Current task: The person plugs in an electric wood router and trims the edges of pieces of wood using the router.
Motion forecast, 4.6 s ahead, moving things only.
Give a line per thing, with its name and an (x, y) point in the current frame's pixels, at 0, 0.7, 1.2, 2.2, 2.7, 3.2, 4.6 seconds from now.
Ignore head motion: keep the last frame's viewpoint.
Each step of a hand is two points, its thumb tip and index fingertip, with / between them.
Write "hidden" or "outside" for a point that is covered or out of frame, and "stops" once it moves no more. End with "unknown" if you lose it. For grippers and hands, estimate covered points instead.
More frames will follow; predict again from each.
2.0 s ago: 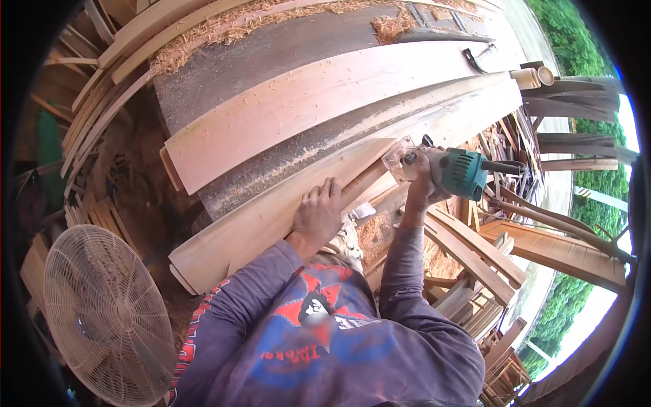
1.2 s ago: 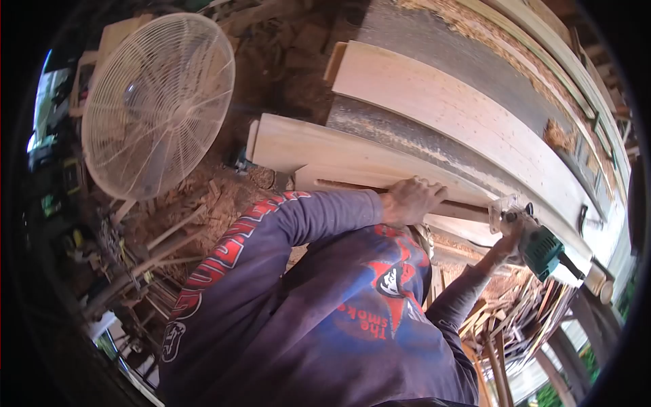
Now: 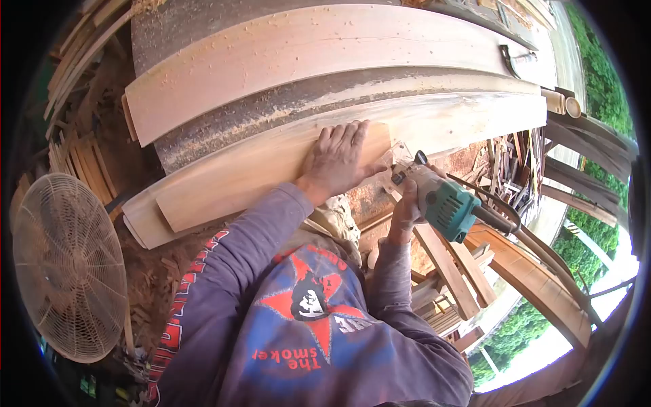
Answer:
teal electric wood router: (439, 199) (439, 196) (441, 162) (437, 135) (434, 133) (367, 150) (122, 256)
short slotted wooden piece: (277, 173) (273, 170) (270, 166) (258, 176) (269, 174) (243, 177) (210, 197)
left hand: (385, 169)/(363, 118) (376, 159)/(361, 124) (368, 145)/(358, 125) (360, 140)/(347, 137) (203, 201)/(158, 215) (201, 201)/(164, 213) (189, 226)/(175, 213)
right hand: (406, 179)/(437, 169) (410, 182)/(450, 173) (409, 150)/(444, 131) (400, 132)/(420, 106) (389, 133)/(405, 107) (322, 158)/(335, 122) (129, 270)/(103, 230)

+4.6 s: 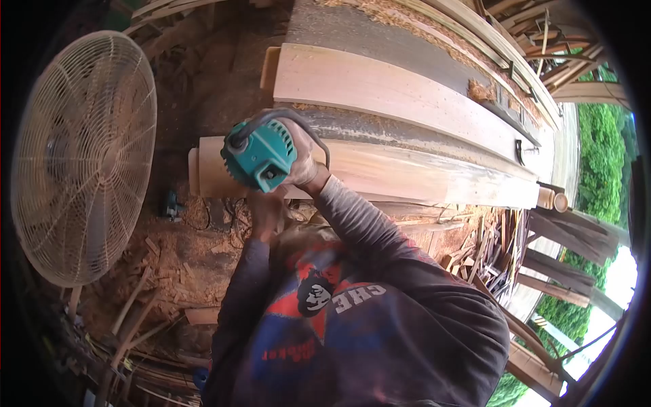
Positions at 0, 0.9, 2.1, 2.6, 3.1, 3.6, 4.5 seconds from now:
teal electric wood router: (260, 155) (503, 286) (497, 216) (502, 202) (501, 197) (502, 193) (503, 202)
short slotted wooden piece: (325, 168) (399, 172) (381, 176) (375, 183) (374, 182) (379, 181) (379, 180)
left hand: (290, 185)/(273, 169) (385, 184)/(404, 154) (460, 206)/(460, 179) (454, 196)/(450, 179) (454, 187)/(450, 178) (457, 186)/(454, 165) (456, 188)/(455, 170)
right hand: (250, 176)/(261, 116) (495, 266)/(510, 270) (477, 200)/(490, 196) (481, 191)/(492, 184) (483, 185)/(496, 178) (479, 182)/(496, 174) (480, 189)/(495, 184)

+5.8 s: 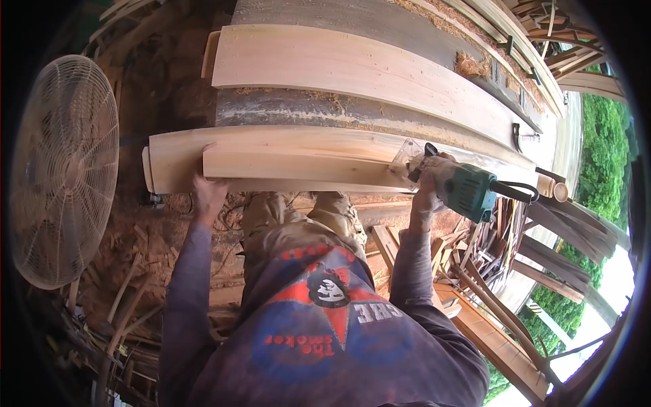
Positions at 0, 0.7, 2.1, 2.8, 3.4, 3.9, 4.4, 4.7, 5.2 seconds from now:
teal electric wood router: (460, 185) (293, 165) (177, 155) (215, 172) (435, 242) (496, 305) (458, 241) (451, 230) (459, 213)
short slotted wooden piece: (310, 166) (242, 151) (219, 150) (223, 151) (255, 172) (345, 164) (349, 177) (345, 168) (342, 166)
left hand: (236, 171)/(219, 147) (213, 166)/(210, 140) (217, 173)/(211, 148) (210, 169)/(217, 147) (230, 190)/(206, 136) (343, 178)/(362, 153) (407, 218)/(424, 171) (414, 212)/(424, 172) (420, 192)/(420, 162)
right hand: (426, 170)/(455, 157) (251, 163)/(260, 135) (169, 172)/(172, 137) (199, 191)/(191, 143) (407, 213)/(440, 189) (490, 281)/(509, 286) (444, 220)/(465, 219) (435, 207)/(456, 209) (436, 189)/(463, 190)

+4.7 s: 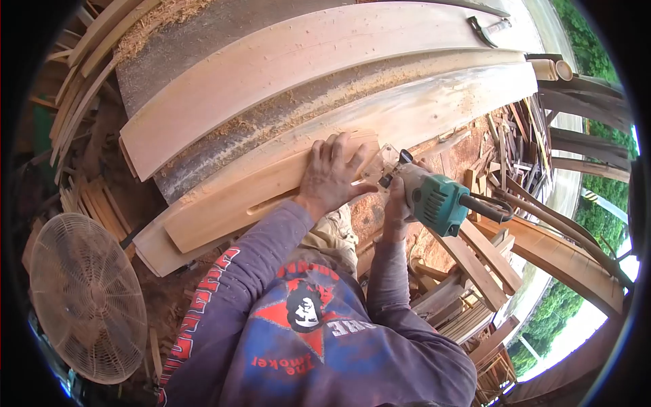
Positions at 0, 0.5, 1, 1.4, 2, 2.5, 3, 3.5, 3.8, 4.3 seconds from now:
teal electric wood router: (430, 196) (430, 172) (425, 134) (504, 165) (545, 194) (541, 189) (543, 194) (537, 180) (481, 170) (450, 163)
short slotted wooden piece: (270, 191) (267, 190) (264, 192) (278, 189) (319, 186) (329, 195) (381, 159) (322, 202) (304, 179) (300, 181)
left hand: (377, 193)/(365, 143) (371, 169)/(353, 133) (363, 149)/(342, 123) (345, 188)/(330, 132) (379, 142)/(380, 110) (371, 173)/(394, 139) (383, 138)/(395, 61) (395, 173)/(415, 120) (384, 168)/(379, 115) (404, 156)/(378, 113)
right hand: (397, 178)/(428, 165) (388, 156)/(425, 138) (380, 127)/(405, 101) (476, 145)/(501, 134) (531, 175)/(549, 169) (520, 171)/(540, 161) (530, 178)/(542, 170) (513, 167)/(537, 151) (447, 164)/(466, 138) (409, 154)/(425, 128)

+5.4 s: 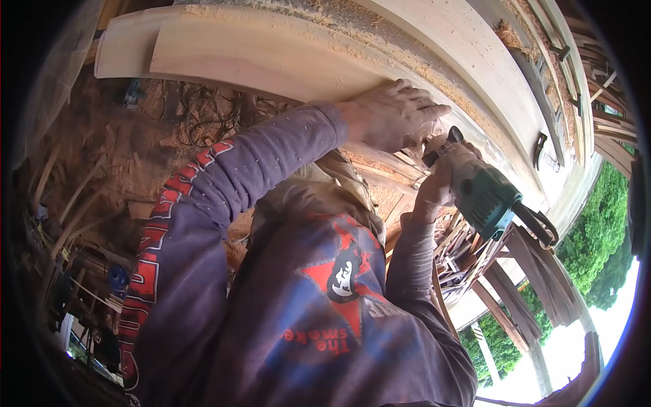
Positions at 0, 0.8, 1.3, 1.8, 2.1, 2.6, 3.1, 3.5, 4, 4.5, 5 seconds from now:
teal electric wood router: (478, 191) (496, 166) (476, 190) (468, 235) (480, 297) (494, 302) (509, 271) (486, 213) (476, 171) (501, 133) (496, 145)
short slotted wooden piece: (295, 71) (290, 67) (300, 69) (322, 80) (359, 85) (328, 66) (355, 75) (338, 64) (327, 55) (315, 52) (311, 52)
left hand: (417, 143)/(446, 107) (422, 128)/(443, 85) (411, 148)/(454, 111) (385, 152)/(444, 107) (363, 124)/(431, 72) (262, 3)/(244, 4) (315, 71)/(243, 14) (395, 129)/(419, 57) (409, 137)/(437, 73) (405, 106)/(435, 65) (410, 109)/(433, 79)
right hand: (439, 156)/(475, 145) (458, 132)/(476, 117) (435, 154)/(472, 145) (450, 203)/(481, 203) (485, 288)/(496, 278) (495, 296)/(509, 284) (506, 249)/(525, 249) (467, 184)/(498, 180) (451, 130)/(486, 132) (466, 94)/(494, 88) (458, 109)/(492, 97)

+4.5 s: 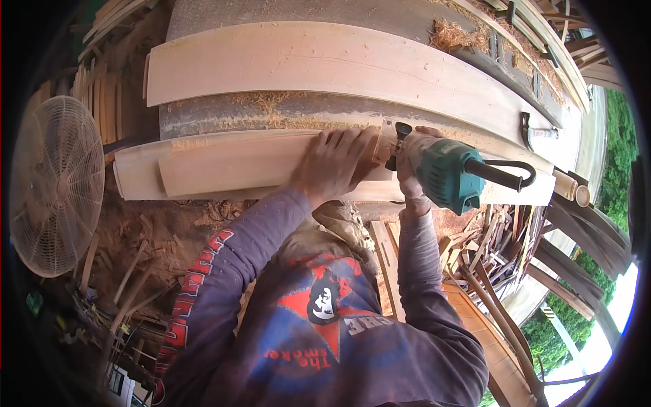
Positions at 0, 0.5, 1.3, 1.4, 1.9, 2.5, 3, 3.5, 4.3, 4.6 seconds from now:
teal electric wood router: (441, 170) (440, 182) (434, 184) (439, 166) (439, 138) (445, 155) (425, 234) (433, 305) (416, 242) (457, 278)
short slotted wooden piece: (273, 164) (270, 164) (276, 166) (276, 165) (273, 165) (272, 167) (269, 166) (271, 182) (255, 178) (261, 170)
left hand: (359, 173)/(367, 130) (364, 174)/(372, 141) (375, 186)/(382, 154) (377, 174)/(379, 142) (370, 158)/(371, 136) (375, 165)/(378, 142) (347, 193)/(370, 147) (317, 209)/(336, 168) (325, 201)/(341, 175) (334, 199)/(350, 162)
right hand: (396, 150)/(424, 128) (394, 166)/(422, 140) (394, 167)/(416, 145) (398, 156)/(406, 143) (393, 142)/(391, 139) (403, 148)/(405, 148) (395, 210)/(423, 204) (422, 287)/(441, 280) (383, 220)/(415, 207) (435, 245)/(467, 243)

